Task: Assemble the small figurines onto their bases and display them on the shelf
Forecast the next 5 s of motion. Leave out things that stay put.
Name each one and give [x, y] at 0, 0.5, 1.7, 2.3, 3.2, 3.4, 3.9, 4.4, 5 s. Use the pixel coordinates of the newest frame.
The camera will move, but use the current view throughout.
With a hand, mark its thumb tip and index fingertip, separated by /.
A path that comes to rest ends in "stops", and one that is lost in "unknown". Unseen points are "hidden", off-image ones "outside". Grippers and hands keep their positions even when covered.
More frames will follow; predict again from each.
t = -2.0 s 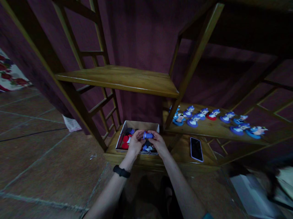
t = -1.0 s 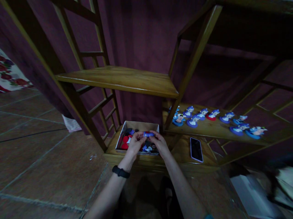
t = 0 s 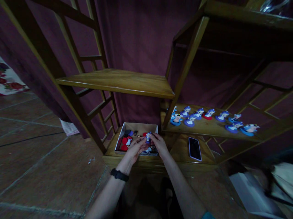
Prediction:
purple and white figurine on purple base: [148, 137] [150, 142] [187, 154] [219, 125] [161, 151] [158, 149] [153, 156] [151, 155] [158, 158]
left hand: [147, 139]/[147, 138] [150, 148]/[149, 146] [159, 155]/[159, 151] [154, 149]/[152, 146] [155, 156]/[159, 150] [155, 157]/[157, 148] [151, 164]/[153, 155] [143, 163]/[151, 154] [148, 166]/[159, 159]
right hand: [150, 135]/[149, 135] [151, 142]/[149, 141] [190, 155]/[187, 146] [225, 124]/[219, 122] [164, 151]/[164, 146] [166, 152]/[165, 146] [155, 157]/[158, 148] [150, 158]/[153, 149] [158, 164]/[158, 153]

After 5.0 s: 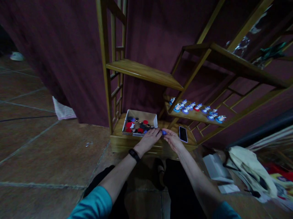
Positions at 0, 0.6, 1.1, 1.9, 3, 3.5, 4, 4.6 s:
purple and white figurine on purple base: [163, 133] [165, 135] [170, 135] [201, 111] [196, 110] stops
left hand: [156, 138]/[164, 133] [161, 140]/[166, 136] [167, 138]/[169, 136] [165, 133]/[166, 132] [162, 131]/[162, 130] stops
right hand: [164, 136]/[163, 130] [168, 137]/[167, 132] [172, 134]/[169, 130] [203, 111]/[201, 107] [195, 111]/[195, 108] [195, 112]/[195, 108] unknown

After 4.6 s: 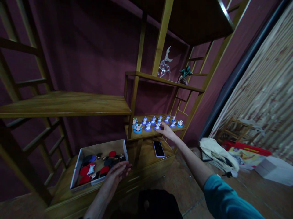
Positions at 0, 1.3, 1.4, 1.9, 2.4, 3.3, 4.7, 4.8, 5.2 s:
left hand: [125, 166]/[128, 162] [69, 170]/[69, 167] [70, 170]/[70, 166] [69, 171]/[68, 167] [72, 169]/[72, 166] [73, 169]/[73, 164] [58, 170]/[56, 167] [58, 170]/[56, 167] [62, 169]/[61, 166]
right hand: [157, 131]/[157, 123] [157, 131]/[161, 122] [157, 131]/[160, 123] [157, 131]/[160, 123] [157, 131]/[159, 124] [157, 130]/[159, 123] [94, 162]/[91, 162] stops

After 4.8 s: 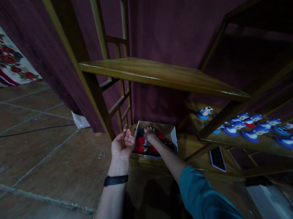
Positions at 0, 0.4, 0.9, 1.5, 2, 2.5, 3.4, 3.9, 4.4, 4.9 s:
round purple base: [145, 133] [145, 134] [167, 145] [143, 133] [140, 132] [138, 131] [134, 131] [135, 132] [140, 133] [149, 135]
small purple and white figurine: [164, 152] [164, 152] [164, 152] [164, 152] [164, 152] [164, 152] [161, 150] [164, 143] [173, 141] [173, 139]
left hand: [126, 134]/[125, 130] [128, 134]/[128, 131] [162, 139]/[160, 137] [142, 134]/[141, 132] [140, 135]/[139, 131] [137, 135]/[136, 130] [135, 135]/[133, 131] [137, 135]/[134, 131] [140, 135]/[139, 132] [149, 137]/[147, 134]
right hand: [146, 134]/[144, 133] [147, 135]/[146, 133] [168, 145]/[167, 141] [171, 147]/[166, 145] [167, 154]/[163, 151] [167, 149]/[165, 148] [162, 150]/[163, 151] [162, 146]/[163, 146] [173, 137]/[173, 137] [175, 137]/[175, 136]

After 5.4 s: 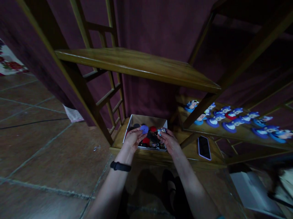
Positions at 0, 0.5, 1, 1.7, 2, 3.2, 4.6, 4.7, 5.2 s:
round purple base: [144, 130] [152, 133] [154, 134] stops
left hand: [144, 132]/[143, 129] [152, 135]/[151, 133] [155, 136]/[153, 134] stops
right hand: [161, 133]/[163, 130] [160, 133]/[161, 129] [159, 134]/[161, 129] [159, 134]/[161, 130] [160, 135]/[162, 133] [159, 135]/[160, 131] [158, 137]/[158, 132] stops

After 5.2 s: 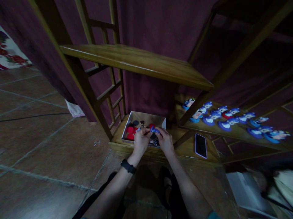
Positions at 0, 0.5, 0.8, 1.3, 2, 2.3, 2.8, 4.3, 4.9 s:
left hand: [153, 133]/[153, 131] [153, 132]/[153, 130] [153, 136]/[157, 132] [155, 139]/[159, 135] [156, 138]/[159, 135] [154, 134]/[156, 131] [154, 132]/[151, 131] [155, 135]/[153, 131] [158, 137]/[154, 133]
right hand: [158, 134]/[155, 128] [157, 133]/[156, 127] [160, 133]/[159, 131] [160, 136]/[161, 130] [160, 135]/[161, 131] [160, 134]/[160, 130] [157, 133]/[157, 129] [158, 132]/[158, 131] [158, 133]/[158, 133]

